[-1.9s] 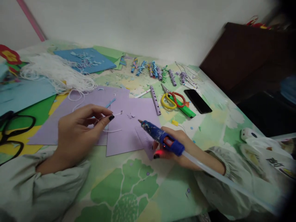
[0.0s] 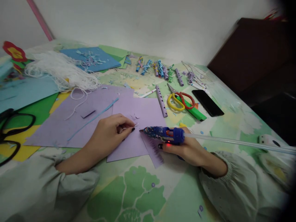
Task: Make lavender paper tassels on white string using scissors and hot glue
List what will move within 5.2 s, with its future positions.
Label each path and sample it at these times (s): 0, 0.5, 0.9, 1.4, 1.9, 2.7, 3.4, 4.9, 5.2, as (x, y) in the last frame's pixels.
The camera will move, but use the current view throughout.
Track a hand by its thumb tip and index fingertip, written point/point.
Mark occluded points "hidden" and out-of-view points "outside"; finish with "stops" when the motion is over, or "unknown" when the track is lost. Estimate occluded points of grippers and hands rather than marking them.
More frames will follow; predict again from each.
blue hot glue gun: (165, 134) (165, 137) (165, 137) (166, 139) (167, 139) (167, 137) (167, 138) (169, 140) (169, 140)
short white string: (129, 128) (129, 128) (129, 128) (129, 128) (129, 128) (128, 130) (128, 129) (138, 132) (139, 132)
left hand: (133, 127)/(135, 127) (132, 127)/(135, 127) (133, 127)/(135, 128) (132, 127)/(135, 128) (132, 128)/(134, 129) (132, 129)/(136, 131) (132, 129)/(134, 127) (133, 130)/(137, 133) (134, 131)/(139, 133)
right hand: (161, 146)/(164, 148) (162, 148)/(170, 148) (163, 150)/(168, 150) (163, 150)/(168, 150) (164, 151)/(169, 150) (167, 150)/(171, 149) (165, 151)/(170, 149) (166, 151)/(168, 151) (167, 152)/(166, 151)

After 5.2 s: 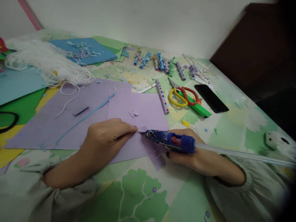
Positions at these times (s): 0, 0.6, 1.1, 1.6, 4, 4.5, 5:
blue hot glue gun: (172, 140) (172, 141) (175, 139) (223, 127) (227, 136) stops
left hand: (132, 130)/(137, 132) (132, 135)/(139, 135) (135, 138)/(140, 137) (134, 138)/(138, 134) unknown
right hand: (169, 154)/(168, 153) (168, 154)/(169, 153) (173, 154)/(175, 154) (214, 137)/(227, 138) (143, 143)/(138, 134) (144, 142)/(139, 136) (150, 143)/(141, 137)

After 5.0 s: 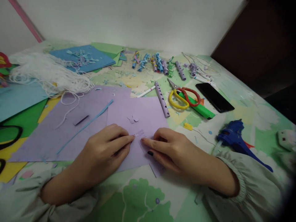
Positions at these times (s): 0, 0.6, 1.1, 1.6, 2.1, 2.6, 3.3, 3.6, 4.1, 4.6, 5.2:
fringed lavender paper strip: (144, 148) (144, 148) (144, 148) (144, 148) (150, 154) (167, 198) (167, 196) (168, 193) (160, 202) (159, 196) (158, 189)
short white string: (136, 136) (139, 134) (139, 135) (132, 138) (135, 136) (134, 181) (148, 185) (156, 182) (151, 179) (151, 177) (150, 170)
left hand: (130, 140)/(135, 138) (139, 146)/(139, 148) (139, 145)/(141, 149) (137, 138)/(135, 133) (136, 135)/(136, 137) (115, 213)/(154, 215) (134, 185)/(154, 194) (148, 182)/(158, 181) (142, 177)/(150, 185) (142, 176)/(150, 185) (139, 180)/(149, 192)
right hand: (150, 151)/(142, 144) (149, 153)/(145, 149) (150, 152)/(145, 148) (154, 147)/(146, 145) (156, 146)/(146, 130) (162, 208)/(147, 190) (166, 188)/(164, 196) (169, 188)/(169, 201) (163, 185)/(158, 193) (162, 186)/(159, 193) (162, 184)/(159, 184)

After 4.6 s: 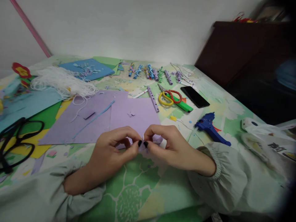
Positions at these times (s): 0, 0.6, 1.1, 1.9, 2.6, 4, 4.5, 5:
fringed lavender paper strip: (147, 148) (146, 143) (145, 145) (132, 147) (135, 142) (146, 148) (118, 142) (100, 139)
short white string: (142, 140) (141, 135) (142, 136) (137, 128) (137, 129) (135, 136) (131, 120) (122, 118)
left hand: (137, 140)/(142, 144) (135, 142)/(141, 143) (136, 142)/(143, 144) (138, 133)/(139, 134) (138, 131)/(138, 129) (139, 133)/(139, 132) (134, 126)/(135, 124) (121, 125)/(124, 117)
right hand: (149, 145)/(147, 147) (149, 141)/(147, 143) (147, 143)/(143, 146) (145, 166)/(135, 152) outside (153, 170)/(150, 176) unknown

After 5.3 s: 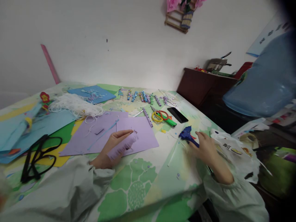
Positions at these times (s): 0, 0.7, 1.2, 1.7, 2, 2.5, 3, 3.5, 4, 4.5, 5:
blue hot glue gun: (187, 135) (200, 130) (173, 167) (170, 168) (170, 168) (170, 171) (191, 174) (191, 134) (188, 135) stops
fringed lavender paper strip: (123, 146) (130, 159) (132, 158) (132, 160) (131, 157) (132, 159) (132, 158) (135, 151) (137, 141) (140, 144) (141, 145)
short white string: (135, 131) (137, 138) (139, 138) (139, 139) (139, 139) (139, 139) (138, 138) (136, 136) (134, 134) (138, 141) (140, 140)
left hand: (137, 137)/(135, 134) (138, 142)/(140, 141) (139, 143)/(141, 142) (139, 144)/(142, 142) (138, 143)/(141, 142) (138, 144)/(141, 142) (137, 142)/(139, 140) (133, 138)/(134, 138) (132, 137)/(133, 139) (136, 142)/(137, 143) (137, 143)/(139, 145)
right hand: (191, 141)/(195, 134) (193, 141)/(197, 135) (163, 173)/(162, 175) (160, 176)/(161, 178) (160, 175)/(162, 178) (158, 178)/(163, 180) (170, 172)/(172, 171) (192, 138)/(195, 136) (139, 142)/(142, 138) (143, 140)/(143, 141) (145, 141)/(144, 143)

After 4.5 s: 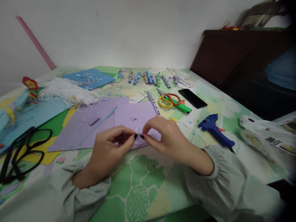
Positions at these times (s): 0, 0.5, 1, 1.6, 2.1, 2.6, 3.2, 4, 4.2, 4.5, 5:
left hand: (134, 137)/(137, 138) (136, 138)/(139, 142) (136, 139)/(137, 141) (136, 138)/(138, 141) (136, 139)/(139, 141) (136, 139)/(138, 140) (136, 139)/(139, 140) (134, 138)/(139, 138) (131, 139)/(137, 138) stops
right hand: (145, 134)/(144, 136) (147, 136)/(146, 138) (144, 138)/(141, 138) (145, 139)/(142, 139) (146, 140)/(143, 141) (146, 140)/(143, 141) (146, 139)/(143, 141) (146, 136)/(142, 139) (145, 137)/(141, 141) stops

